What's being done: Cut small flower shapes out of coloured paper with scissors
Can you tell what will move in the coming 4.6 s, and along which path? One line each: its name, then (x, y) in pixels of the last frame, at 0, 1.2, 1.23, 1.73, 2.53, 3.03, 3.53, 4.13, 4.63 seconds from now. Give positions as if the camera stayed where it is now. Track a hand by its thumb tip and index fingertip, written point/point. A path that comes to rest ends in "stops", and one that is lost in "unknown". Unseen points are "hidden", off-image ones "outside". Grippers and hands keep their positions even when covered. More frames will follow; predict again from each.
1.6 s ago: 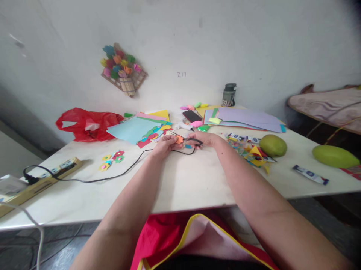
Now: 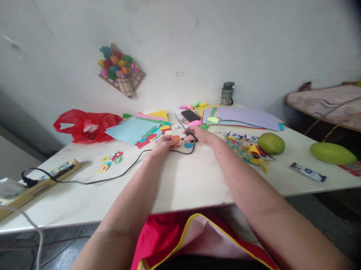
black-handled scissors: (187, 130) (184, 131) (184, 131) (187, 138) stops
right hand: (185, 140)/(184, 134) (180, 139)/(181, 133) (180, 139)/(182, 133) (182, 143)/(188, 143) stops

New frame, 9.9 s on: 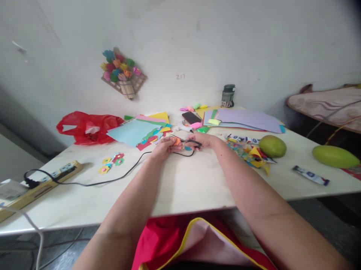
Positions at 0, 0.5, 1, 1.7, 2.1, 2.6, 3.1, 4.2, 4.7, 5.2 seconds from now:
black-handled scissors: (188, 141) (189, 141) (189, 140) (189, 141) (189, 140) (189, 141) (188, 133) (184, 131) (187, 140) (187, 140)
small orange paper piece: (177, 142) (178, 141) (178, 142) (179, 141) (179, 141) (179, 142) (177, 141) (177, 139) (173, 136) (173, 136)
right hand: (184, 145)/(189, 146) (186, 147)/(190, 147) (186, 148)/(189, 147) (186, 146)/(190, 147) (186, 148)/(190, 147) (185, 147)/(190, 147) (186, 144)/(187, 139) (181, 141)/(182, 135) (181, 144)/(188, 146) (182, 144)/(188, 147)

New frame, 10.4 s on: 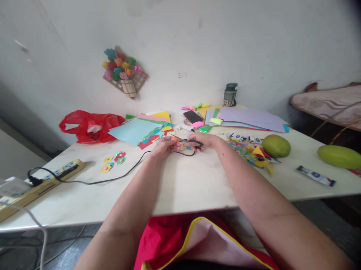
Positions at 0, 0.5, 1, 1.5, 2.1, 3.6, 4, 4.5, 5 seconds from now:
black-handled scissors: (189, 141) (189, 141) (189, 142) (189, 140) (189, 140) (188, 140) (188, 140) (189, 132) (187, 130)
left hand: (178, 140)/(177, 141) (178, 140)/(177, 141) (179, 141)/(177, 142) (178, 140)/(178, 141) (178, 139)/(177, 141) (179, 139)/(177, 140) (179, 139)/(178, 140) (181, 142)/(180, 141) (184, 146)/(180, 139)
right hand: (186, 147)/(192, 147) (187, 147)/(188, 146) (188, 150)/(188, 145) (187, 146)/(187, 146) (186, 144)/(189, 146) (186, 145)/(189, 146) (183, 145)/(189, 146) (185, 142)/(187, 137) (185, 139)/(185, 133)

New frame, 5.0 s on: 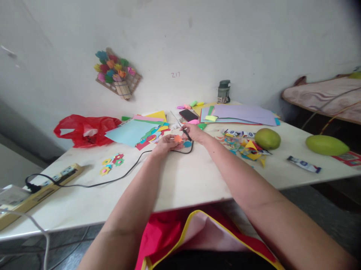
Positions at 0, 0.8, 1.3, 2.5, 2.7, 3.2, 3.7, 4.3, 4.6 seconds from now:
left hand: (180, 144)/(177, 138) (178, 142)/(174, 140) (176, 138)/(175, 138) (178, 141)/(174, 134) (174, 136)/(174, 135) (177, 140)/(174, 140) (176, 140)/(173, 139) (178, 141)/(174, 140) (172, 133)/(174, 139)

